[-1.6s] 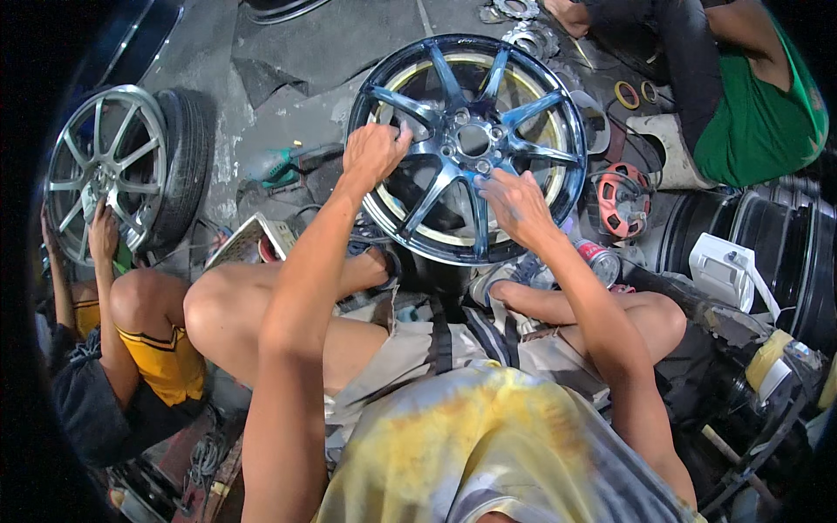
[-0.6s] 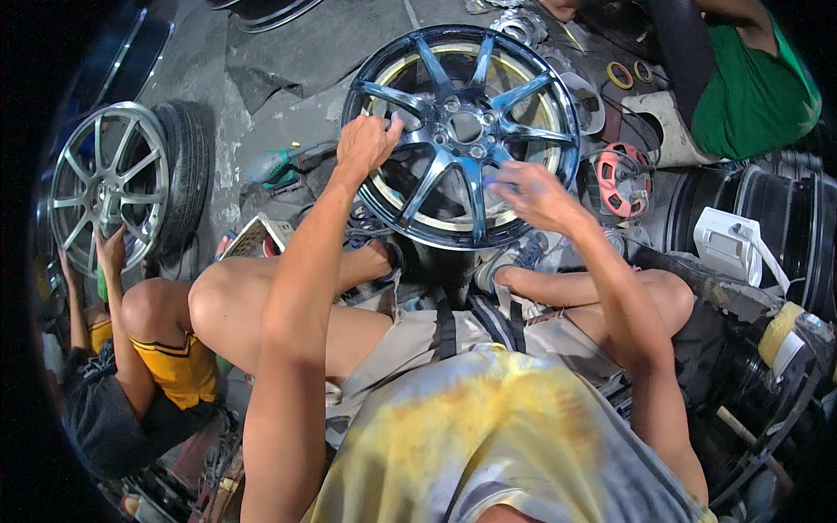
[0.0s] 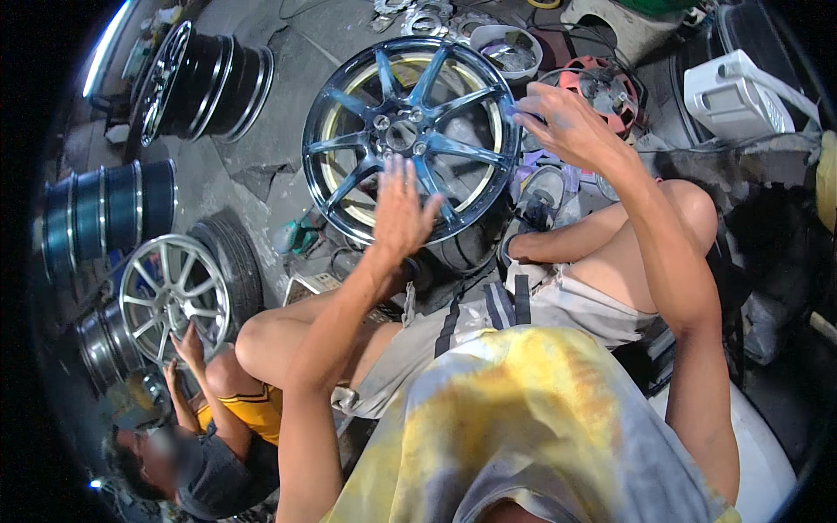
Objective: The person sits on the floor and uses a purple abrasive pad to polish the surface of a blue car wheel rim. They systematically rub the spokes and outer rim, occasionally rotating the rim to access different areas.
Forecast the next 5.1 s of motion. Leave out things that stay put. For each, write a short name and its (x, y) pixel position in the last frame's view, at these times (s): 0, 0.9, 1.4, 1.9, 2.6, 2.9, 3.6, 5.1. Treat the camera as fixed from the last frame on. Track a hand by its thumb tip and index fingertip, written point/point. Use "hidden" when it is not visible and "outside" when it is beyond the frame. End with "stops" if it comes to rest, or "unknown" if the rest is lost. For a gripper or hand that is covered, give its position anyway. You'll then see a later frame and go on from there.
blue car wheel rim: (404, 136) (404, 136) (406, 134) (414, 138) (395, 115) (398, 116) (412, 120) (415, 120)
purple abrasive pad: (513, 112) (547, 115) (521, 117) (516, 177) (486, 68) (516, 67) (491, 105) (506, 119)
left hand: (437, 192)/(418, 164) (453, 168)/(420, 142) (441, 156)/(418, 149) (369, 157)/(364, 176) (421, 142)/(429, 158) (429, 141)/(430, 158) (439, 164)/(399, 136) (431, 180)/(381, 161)
right hand: (521, 120)/(522, 109) (550, 122)/(554, 109) (521, 122)/(526, 114) (507, 177)/(507, 183) (483, 65)/(494, 72) (512, 66)/(523, 71) (489, 108)/(491, 94) (502, 126)/(505, 118)

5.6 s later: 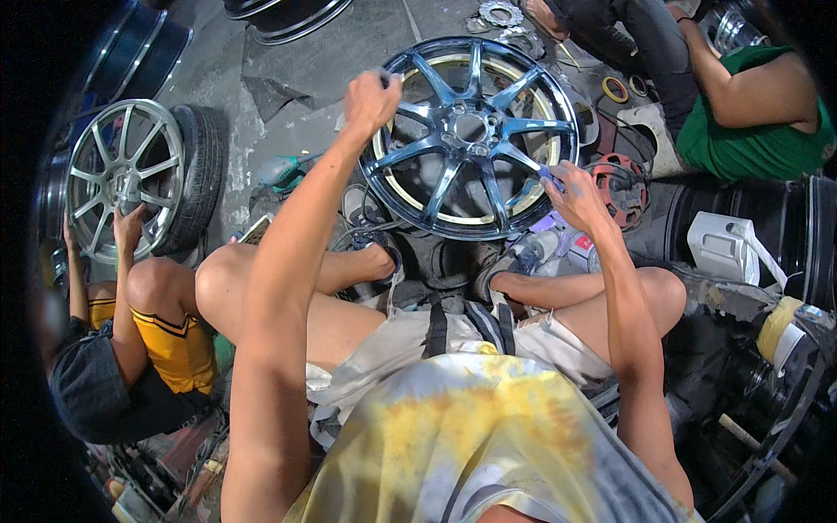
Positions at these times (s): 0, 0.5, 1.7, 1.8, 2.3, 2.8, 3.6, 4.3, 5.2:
purple abrasive pad: (549, 177) (557, 189) (517, 236) (520, 230) (506, 181) (531, 207) (441, 205) (484, 147) (511, 191)
left hand: (398, 70)/(383, 80) (366, 90)/(363, 123) (367, 86)/(367, 116) (368, 87)/(369, 118) (370, 87)/(368, 115) (375, 86)/(375, 111) (377, 86)/(376, 111) (371, 88)/(370, 117) (456, 65)/(436, 42)
right hand: (547, 179)/(549, 174) (556, 194)/(557, 192) (519, 247)/(518, 225) (521, 238)/(521, 218) (497, 175)/(509, 197) (522, 211)/(534, 203) (451, 216)/(443, 206) (482, 167)/(476, 152) (511, 197)/(510, 182)

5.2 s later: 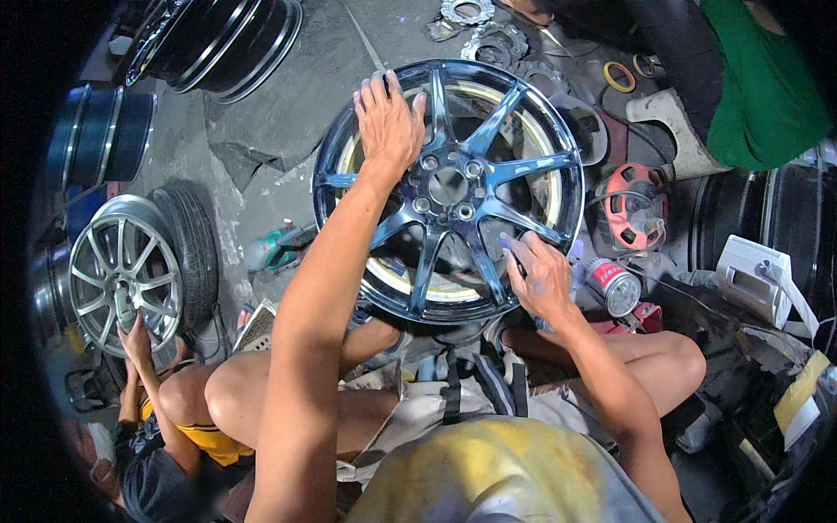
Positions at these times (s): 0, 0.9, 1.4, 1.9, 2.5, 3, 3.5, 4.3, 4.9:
blue car wheel rim: (447, 186) (450, 184) (466, 178) (454, 177) (465, 176) stops
purple abrasive pad: (510, 247) (496, 297) (579, 114) (416, 277) (381, 277) (366, 252) (383, 284) (371, 257) (375, 253)
left hand: (421, 97)/(391, 72) (374, 93)/(355, 93) (394, 274)/(399, 279) (338, 213)/(341, 221) (334, 136)/(344, 152) (337, 135)/(349, 150) (333, 139)/(345, 152) (334, 134)/(343, 151) (339, 135)/(347, 150)
right hand: (511, 254)/(507, 237) (502, 297)/(501, 304) (583, 111)/(586, 114) (419, 289)/(412, 271) (391, 288)/(378, 271) (382, 264)/(362, 247) (394, 290)/(374, 276) (388, 278)/(373, 259) (391, 272)/(373, 254)

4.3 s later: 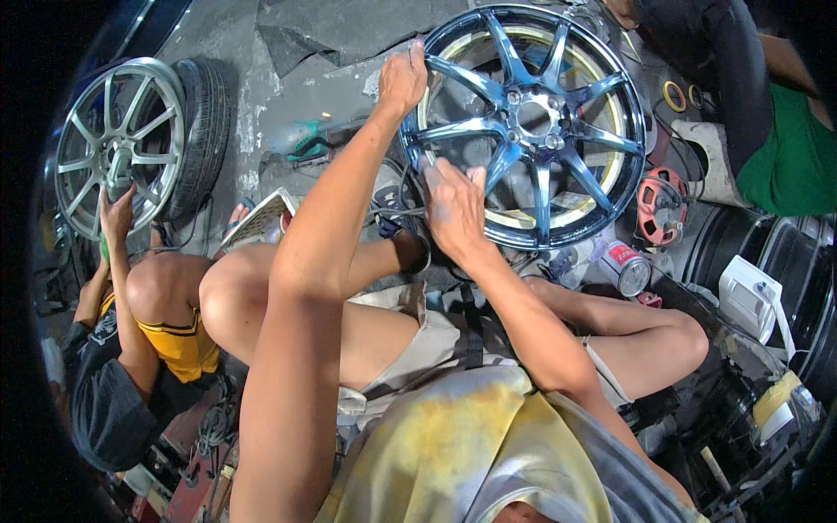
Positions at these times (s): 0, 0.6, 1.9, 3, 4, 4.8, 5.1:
purple abrasive pad: (428, 166) (430, 164) (429, 191) (469, 165) (440, 174) (444, 185) (439, 176)
right hand: (439, 193)/(430, 168) (441, 188)/(428, 165) (426, 191)/(427, 192) (466, 175)/(467, 175) (436, 177)/(451, 182) stops

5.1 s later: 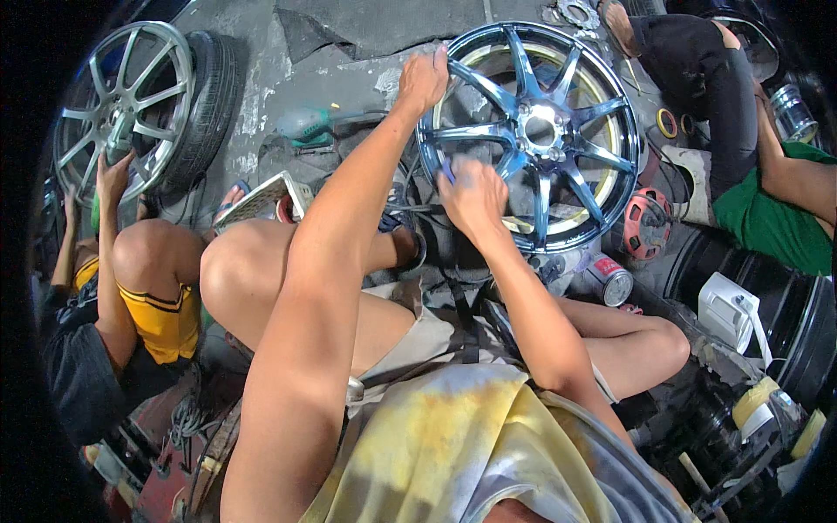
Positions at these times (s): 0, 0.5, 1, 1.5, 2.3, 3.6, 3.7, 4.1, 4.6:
purple abrasive pad: (449, 170) (501, 177) (491, 200) (454, 186) (451, 181) (458, 198) (453, 191) (440, 178) (459, 193)
right hand: (442, 171)/(458, 178) (490, 169)/(498, 176) (479, 199)/(489, 193) (450, 199)/(447, 183) (452, 195)/(448, 184) (465, 215)/(458, 203) (461, 207)/(455, 196) (456, 197)/(447, 187) (475, 219)/(460, 204)

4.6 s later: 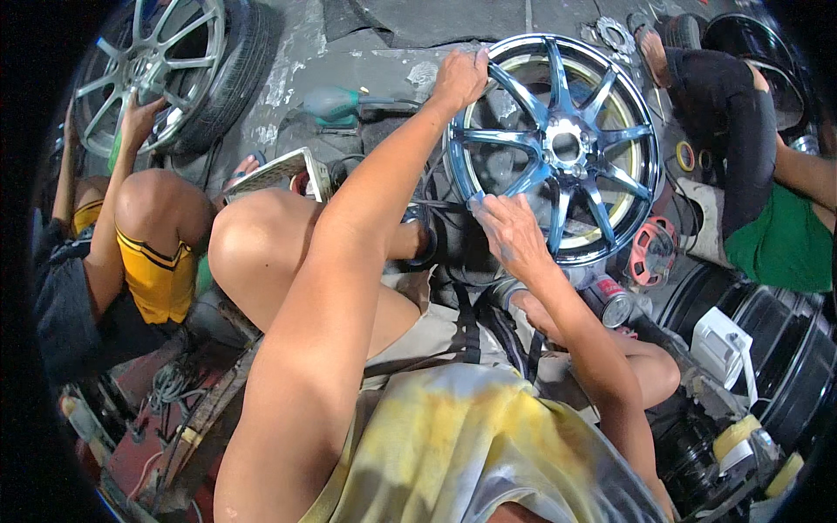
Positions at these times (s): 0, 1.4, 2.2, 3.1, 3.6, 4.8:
purple abrasive pad: (477, 199) (470, 174) (477, 203) (475, 200) (463, 153) (472, 181)
right hand: (489, 226)/(476, 209) (472, 196)/(465, 182) (473, 214)/(472, 204) (473, 211)/(468, 194) (466, 172)/(462, 161) (472, 197)/(468, 188)

